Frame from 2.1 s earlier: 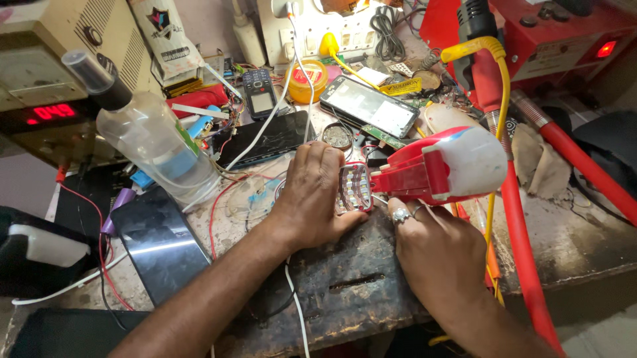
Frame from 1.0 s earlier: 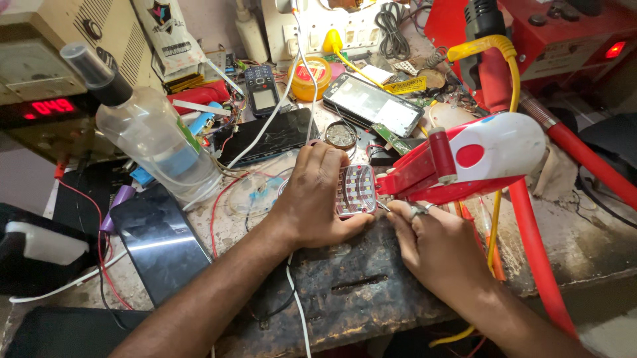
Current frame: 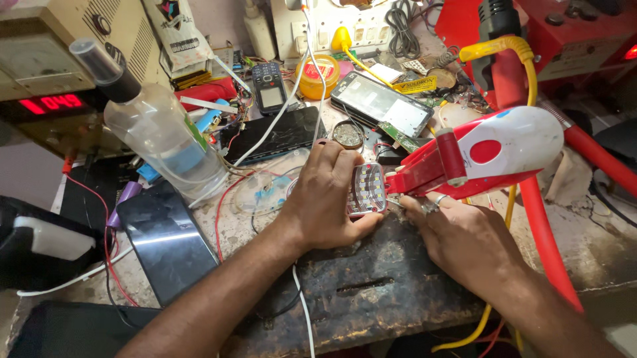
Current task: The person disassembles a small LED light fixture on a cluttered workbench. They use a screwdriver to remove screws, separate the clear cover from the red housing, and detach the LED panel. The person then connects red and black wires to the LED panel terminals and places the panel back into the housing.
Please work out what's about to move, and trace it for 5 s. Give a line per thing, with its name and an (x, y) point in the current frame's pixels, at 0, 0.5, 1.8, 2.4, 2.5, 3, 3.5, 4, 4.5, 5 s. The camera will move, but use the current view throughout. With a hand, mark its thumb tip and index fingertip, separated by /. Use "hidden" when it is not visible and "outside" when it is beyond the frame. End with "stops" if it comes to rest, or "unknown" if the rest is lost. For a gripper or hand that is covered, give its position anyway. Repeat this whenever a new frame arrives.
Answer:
red and white folding LED lamp: (451, 161) (452, 169) (446, 168) (442, 169) (442, 170) (446, 152) (445, 160) (439, 173) (444, 166) (449, 168)
right hand: (417, 221)/(400, 194) (428, 232)/(404, 201) (410, 214)/(405, 212) (409, 227)/(407, 232) (414, 224)/(410, 228) (403, 208)/(401, 189) (417, 216)/(407, 211) (411, 222)/(413, 234) (404, 213)/(405, 211) (419, 218)/(407, 209)

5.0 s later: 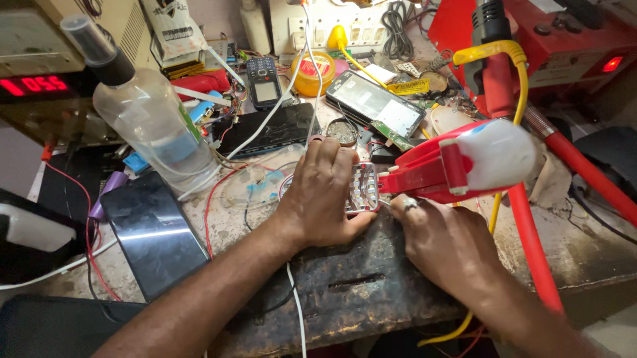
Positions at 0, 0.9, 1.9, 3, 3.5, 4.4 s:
red and white folding LED lamp: (438, 169) (449, 166) (442, 168) (437, 151) (443, 126) (467, 151)
green-handled screwdriver: (386, 204) (386, 207) (387, 239) (396, 204) (434, 243) (434, 243)
silver perforated reflector cover: (354, 188) (352, 190) (359, 188) (354, 187) (347, 188) (341, 196)
left hand: (368, 215)/(350, 157) (368, 217)/(351, 159) (373, 219)/(360, 161) (377, 221)/(350, 163) (368, 213)/(337, 135) (333, 225)/(306, 154)
right hand: (408, 216)/(397, 208) (411, 220)/(402, 205) (403, 252)/(393, 237) (396, 226)/(399, 208) (378, 224)/(357, 162) (349, 228)/(331, 162)

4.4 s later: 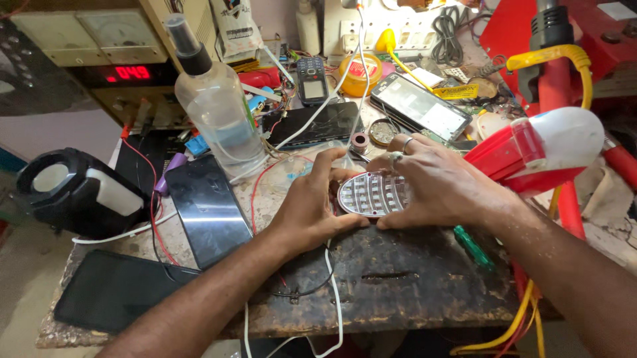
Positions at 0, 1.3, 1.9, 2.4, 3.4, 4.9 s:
red and white folding LED lamp: (513, 159) (517, 157) (521, 154) (531, 168) (532, 147) (507, 163)
silver perforated reflector cover: (376, 195) (383, 195) (384, 195) (383, 201) (393, 194) (350, 156)
left hand: (365, 223)/(345, 151) (373, 229)/(345, 176) (381, 231)/(347, 172) (376, 224)/(348, 175) (385, 227)/(349, 172) (311, 145)/(311, 137)
right hand: (382, 227)/(368, 162) (397, 223)/(376, 169) (397, 225)/(374, 163) (389, 228)/(400, 186) (419, 224)/(448, 184) (400, 165)/(390, 151)

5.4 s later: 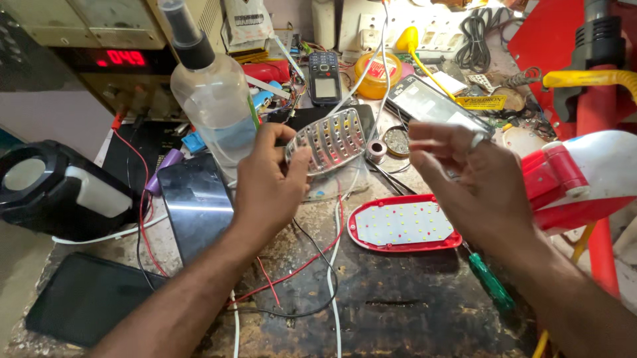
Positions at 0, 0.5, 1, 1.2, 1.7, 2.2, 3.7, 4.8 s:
red and white folding LED lamp: (547, 189) (547, 189) (530, 195) (528, 197) (531, 203) (534, 214) (527, 221) (504, 185)
green-handled screwdriver: (487, 277) (478, 265) (503, 285) (494, 278) (479, 270) (471, 254) hidden hidden
silver perforated reflector cover: (326, 142) (329, 156) stops
white LED panel: (403, 224) (403, 224) (405, 223) (406, 221) (403, 224) (402, 226) (381, 206) (383, 199)
left hand: (306, 149)/(293, 141) (317, 173)/(301, 147) (384, 242)/(378, 211) (395, 242)/(382, 205) (393, 248)/(383, 205) (393, 250)/(381, 207) (378, 198)/(373, 168) (376, 181)/(375, 168)
right hand: (417, 157)/(416, 132) (485, 266)/(494, 246) (493, 282)/(502, 268) (485, 285)/(494, 271) (473, 284)/(482, 265) (474, 281)/(480, 260) (431, 257)/(437, 248) (430, 222)/(430, 210)

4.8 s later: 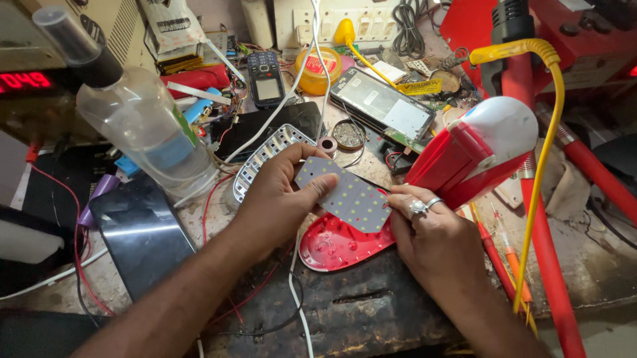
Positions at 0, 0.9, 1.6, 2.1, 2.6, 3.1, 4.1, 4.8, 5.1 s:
red and white folding LED lamp: (450, 167) (461, 173) (456, 163) (468, 162) (468, 166) (463, 170) (464, 169) (457, 165) (464, 171)
white LED panel: (343, 195) (352, 197) (349, 194) (353, 196) (353, 191) (354, 181) (360, 191) (359, 202) (356, 184)
left hand: (335, 178)/(332, 164) (343, 186)/(339, 174) (340, 185)/(335, 172) (329, 166)/(341, 170) (305, 148)/(337, 161) (369, 205)/(359, 218) (374, 210)/(379, 198) (364, 213)/(376, 202) (367, 208)/(364, 202)
right hand: (392, 210)/(390, 199) (402, 210)/(401, 192) (409, 208)/(394, 195) (407, 209)/(402, 196) (404, 208)/(402, 195) (397, 211)/(400, 199) (404, 210)/(401, 193) (406, 211)/(397, 201) (400, 211)/(406, 199)

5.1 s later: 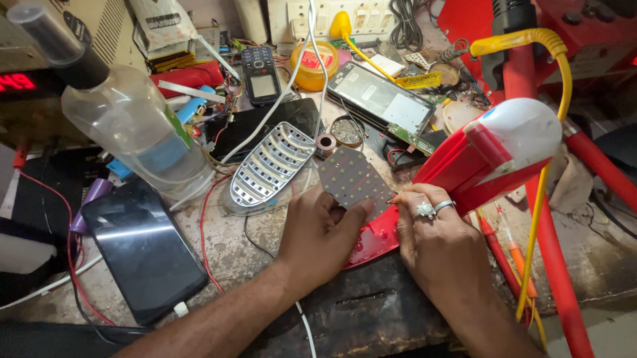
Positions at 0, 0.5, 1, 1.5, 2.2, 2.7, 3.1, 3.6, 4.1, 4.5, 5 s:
white LED panel: (355, 182) (359, 183) (363, 188) (362, 188) (368, 196) (357, 184) (357, 197) (348, 208) stops
red power supply wire: (205, 260) (205, 260) (205, 260) (205, 260) (205, 260) (205, 260) (205, 260) (205, 260) (235, 310) (238, 326) (252, 353)
black power supply wire: (253, 243) (253, 243) (253, 243) (253, 243) (253, 243) (253, 243) (253, 243) (253, 243) (282, 325) (272, 324) (275, 341)
left hand: (367, 206)/(364, 200) (371, 205)/(369, 198) (376, 212)/(373, 197) (377, 209)/(376, 192) (375, 210)/(384, 188) (367, 204)/(338, 162) (370, 193)/(332, 139) (307, 131)/(307, 135) (240, 245)/(260, 223) (245, 220)/(249, 224) (247, 232)/(262, 222)
right hand: (400, 207)/(406, 195) (400, 213)/(404, 199) (405, 212)/(409, 192) (405, 209)/(414, 197) (409, 208)/(415, 197) (405, 207)/(413, 197) (408, 206)/(409, 199) (385, 239)/(385, 230) (322, 239)/(319, 232) (312, 245)/(298, 231) (335, 294)/(339, 288)

